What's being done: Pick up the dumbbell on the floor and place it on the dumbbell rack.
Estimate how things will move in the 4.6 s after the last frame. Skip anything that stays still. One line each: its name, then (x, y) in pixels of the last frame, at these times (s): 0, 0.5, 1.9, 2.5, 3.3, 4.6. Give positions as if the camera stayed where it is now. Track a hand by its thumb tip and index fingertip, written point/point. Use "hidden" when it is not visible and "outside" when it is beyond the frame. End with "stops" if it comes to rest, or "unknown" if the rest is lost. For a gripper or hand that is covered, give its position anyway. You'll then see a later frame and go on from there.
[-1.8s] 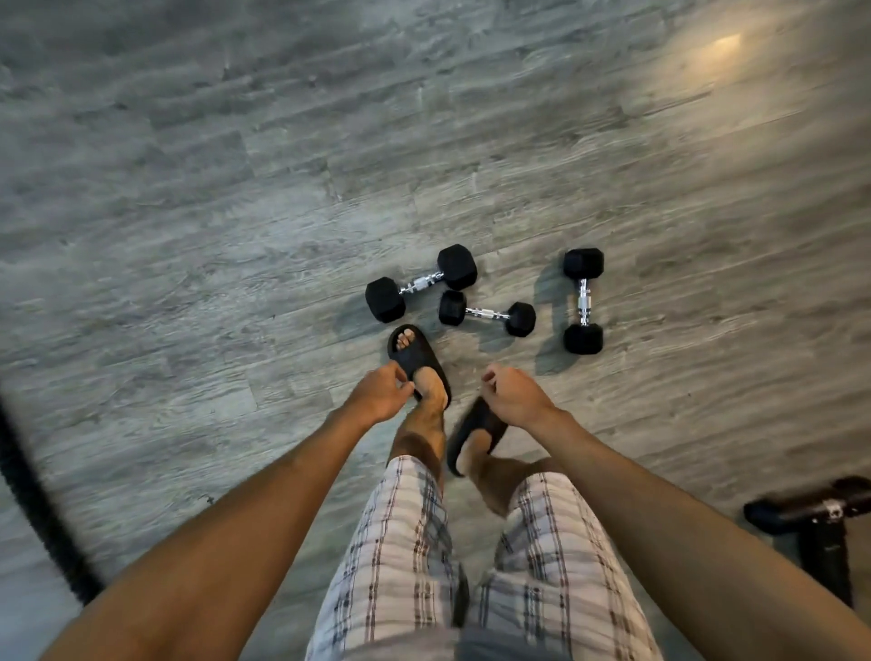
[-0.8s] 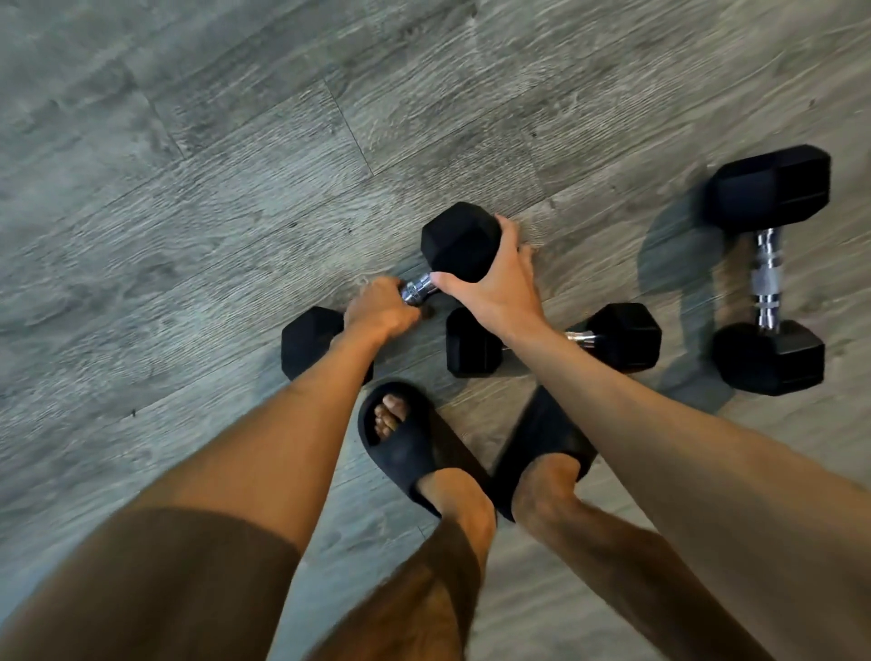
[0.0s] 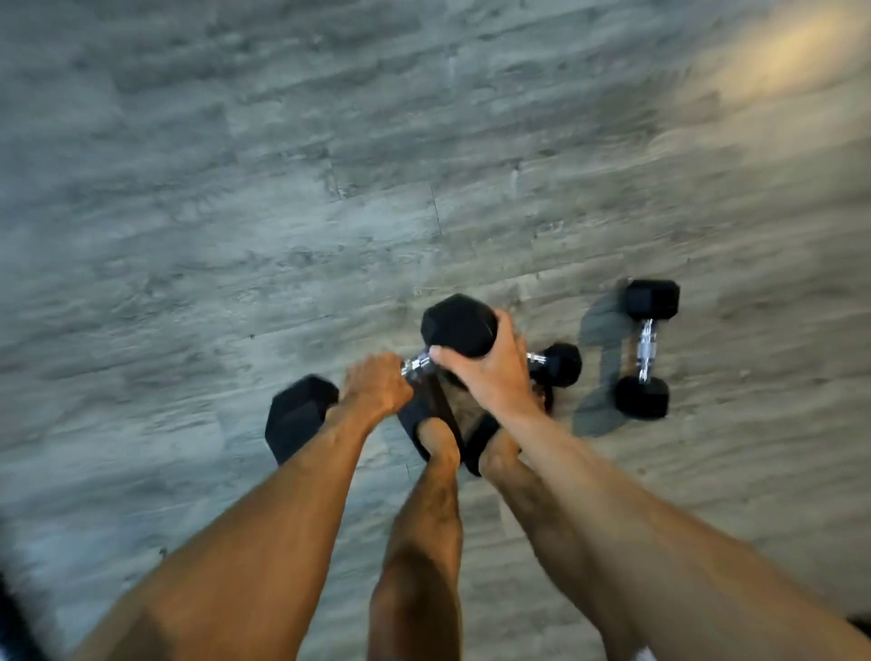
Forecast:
large black hex dumbbell: (385, 375) outside outside outside outside outside
left hand: (409, 386)/(398, 381) outside/(308, 633) outside outside outside outside
right hand: (431, 354)/(478, 320) outside/(412, 519) outside outside outside outside

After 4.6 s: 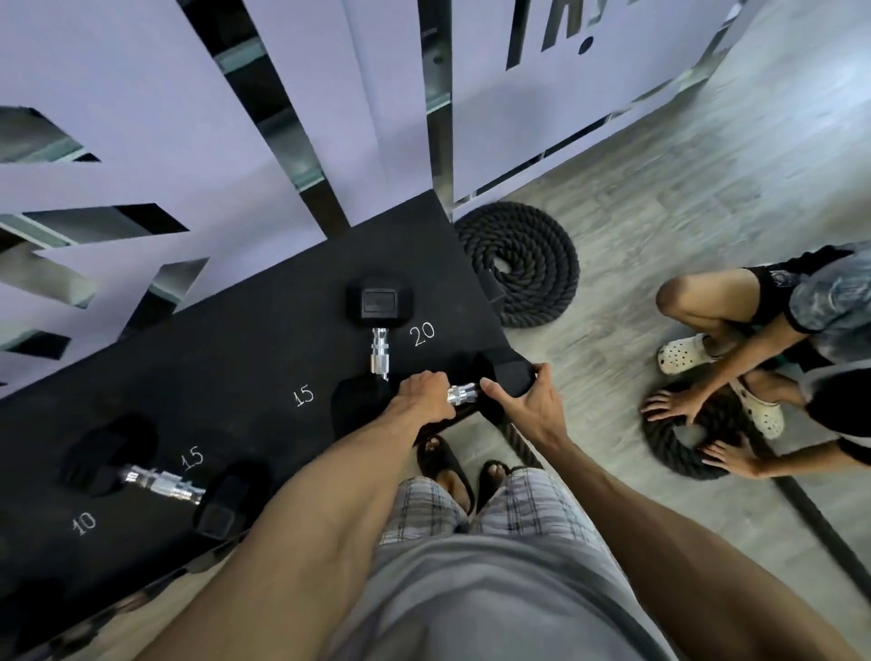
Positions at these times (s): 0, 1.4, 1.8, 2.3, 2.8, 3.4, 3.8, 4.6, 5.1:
large black hex dumbbell: (435, 395) (434, 367) (423, 363) (405, 374) (407, 372) (404, 377) (404, 377) hidden hidden
left hand: (445, 407)/(440, 394) (433, 375)/(438, 367) (422, 365)/(425, 363) (409, 378)/(411, 367) (419, 376)/(424, 360) (457, 480)/(452, 480) (498, 622)/(493, 611) outside outside
right hand: (483, 377)/(522, 371) (482, 359)/(512, 342) (469, 361)/(501, 353) (450, 369)/(487, 358) (487, 380)/(503, 375) (521, 563)/(527, 570) outside outside outside

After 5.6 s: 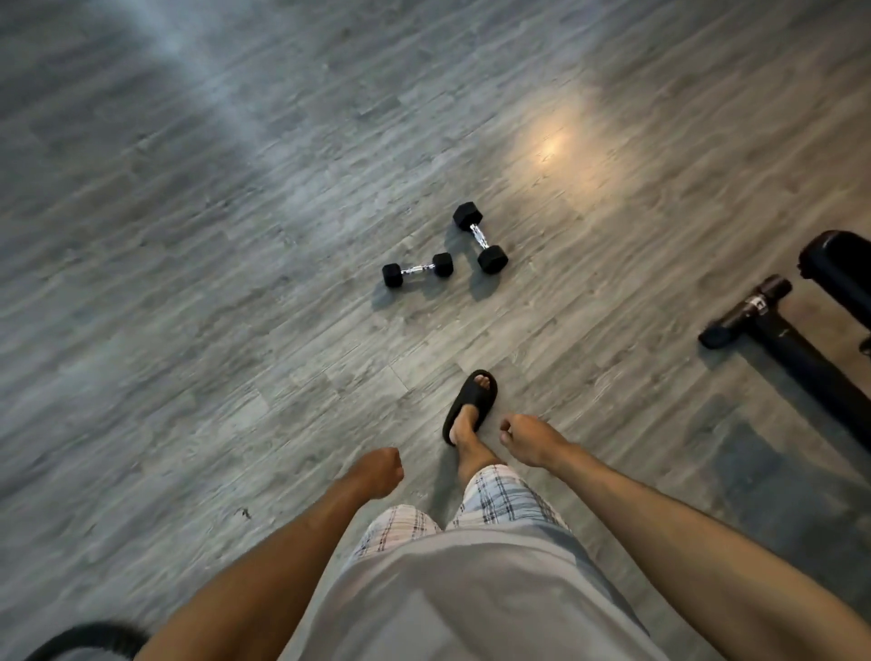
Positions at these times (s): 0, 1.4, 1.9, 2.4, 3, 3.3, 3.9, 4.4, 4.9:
medium black hex dumbbell: (480, 237) (480, 237) (480, 237) (479, 234) (487, 189) (486, 156) (497, 179) (491, 275) (522, 460)
left hand: (398, 459)/(395, 461) (462, 183)/(463, 189) (468, 223)/(467, 225) (479, 223)/(480, 224) (490, 179)/(491, 179) (494, 146)/(495, 141) (514, 166)/(521, 163) (523, 273)/(529, 275) (559, 474)/(566, 473)
right hand: (502, 426)/(505, 430) (483, 187)/(483, 196) (483, 233)/(488, 234) (480, 243)/(482, 244) (488, 197)/(492, 201) (481, 163)/(488, 171) (477, 188)/(486, 196) (465, 278)/(467, 291) (493, 445)/(492, 458)

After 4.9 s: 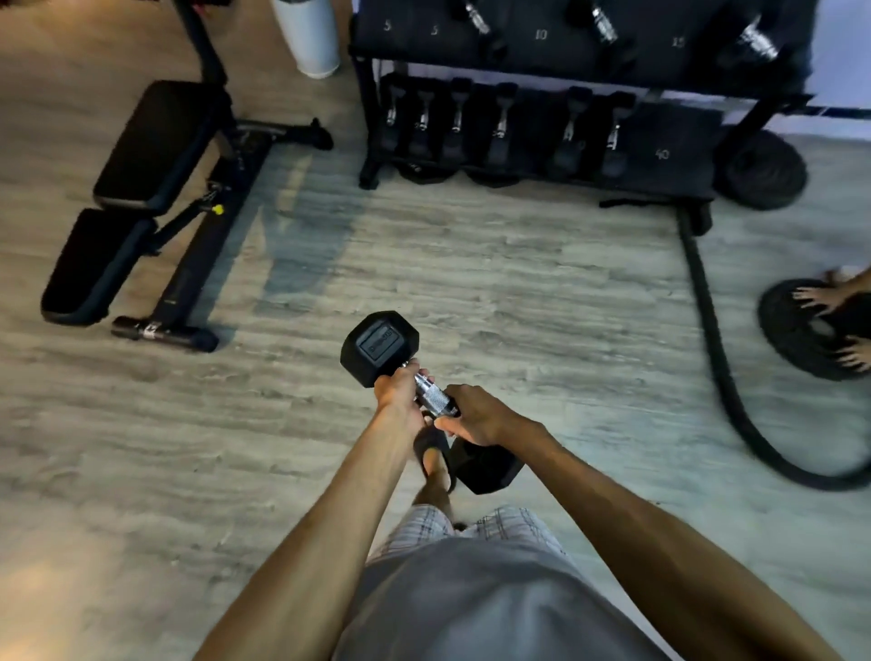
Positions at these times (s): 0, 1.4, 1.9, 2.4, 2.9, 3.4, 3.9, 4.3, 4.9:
medium black hex dumbbell: (431, 397) (593, 120) (593, 80) (575, 42) (559, 19) (553, 31) stops
left hand: (420, 367)/(415, 364) (591, 103)/(592, 97) (591, 66)/(590, 61) (571, 28)/(568, 28) (556, 5)/(555, 5) (546, 23)/(548, 19) (546, 37)/(547, 32) (543, 37)/(545, 44) (545, 37)/(542, 47)
right hand: (439, 423)/(448, 416) (596, 133)/(597, 140) (594, 91)/(597, 94) (579, 45)/(581, 51) (566, 21)/(567, 26) (564, 32)/(562, 33) (563, 44)/(561, 43) (567, 29)/(562, 31) (585, 52)/(585, 62)

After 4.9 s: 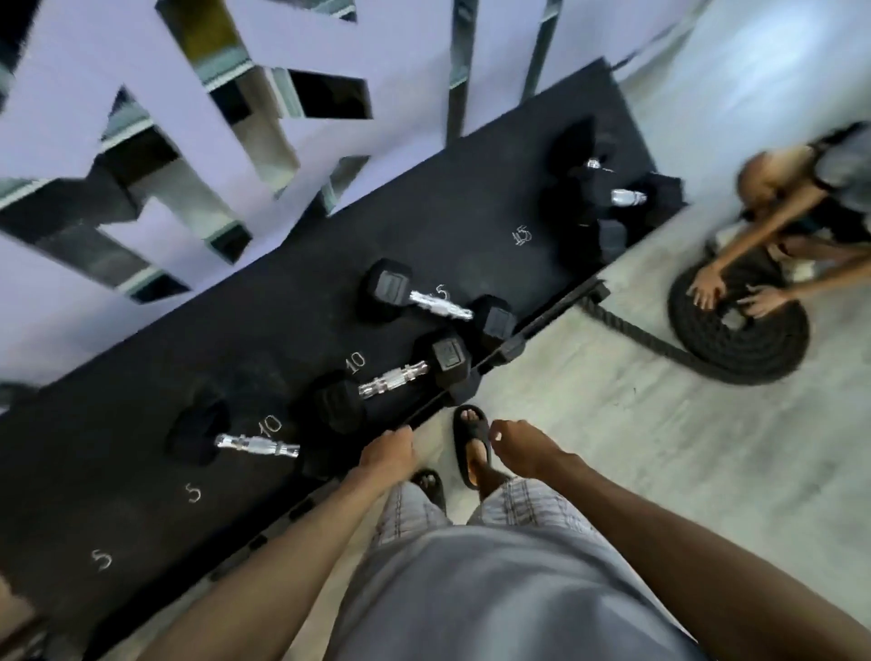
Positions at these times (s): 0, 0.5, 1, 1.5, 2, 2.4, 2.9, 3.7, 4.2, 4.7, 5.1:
left hand: (412, 445)/(411, 444) (545, 539)/(541, 544) outside outside outside outside outside outside outside outside outside
right hand: (500, 443)/(500, 439) (654, 654)/(643, 647) outside outside outside outside outside outside outside outside outside

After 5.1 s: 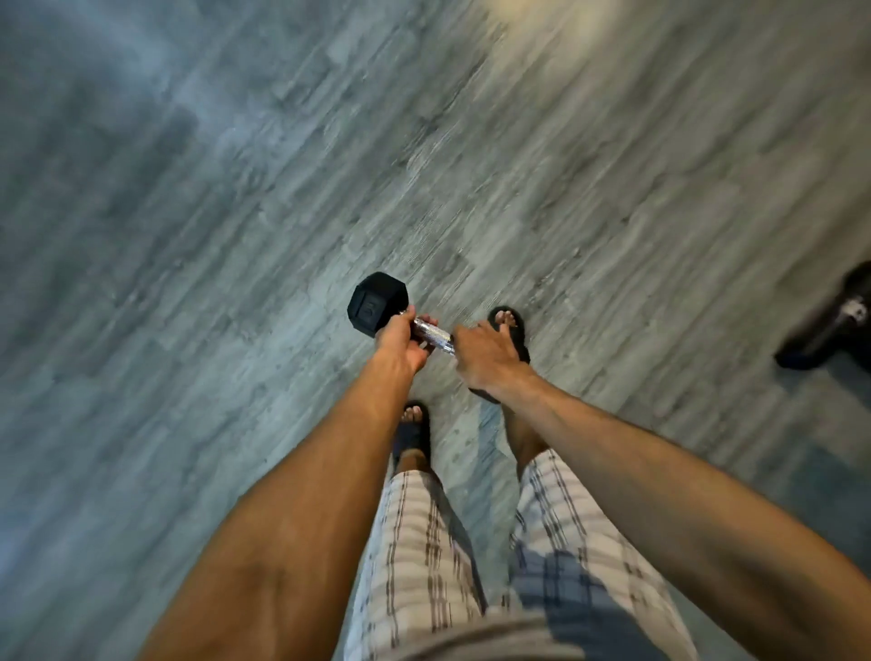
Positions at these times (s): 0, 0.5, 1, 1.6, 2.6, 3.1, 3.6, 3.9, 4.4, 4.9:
small black hex dumbbell: (433, 335) (543, 493) outside outside outside outside outside outside outside outside
left hand: (417, 311)/(417, 313) (557, 455)/(560, 467) outside outside outside outside outside outside outside outside
right hand: (462, 352)/(457, 342) (551, 543)/(556, 535) outside outside outside outside outside outside outside outside

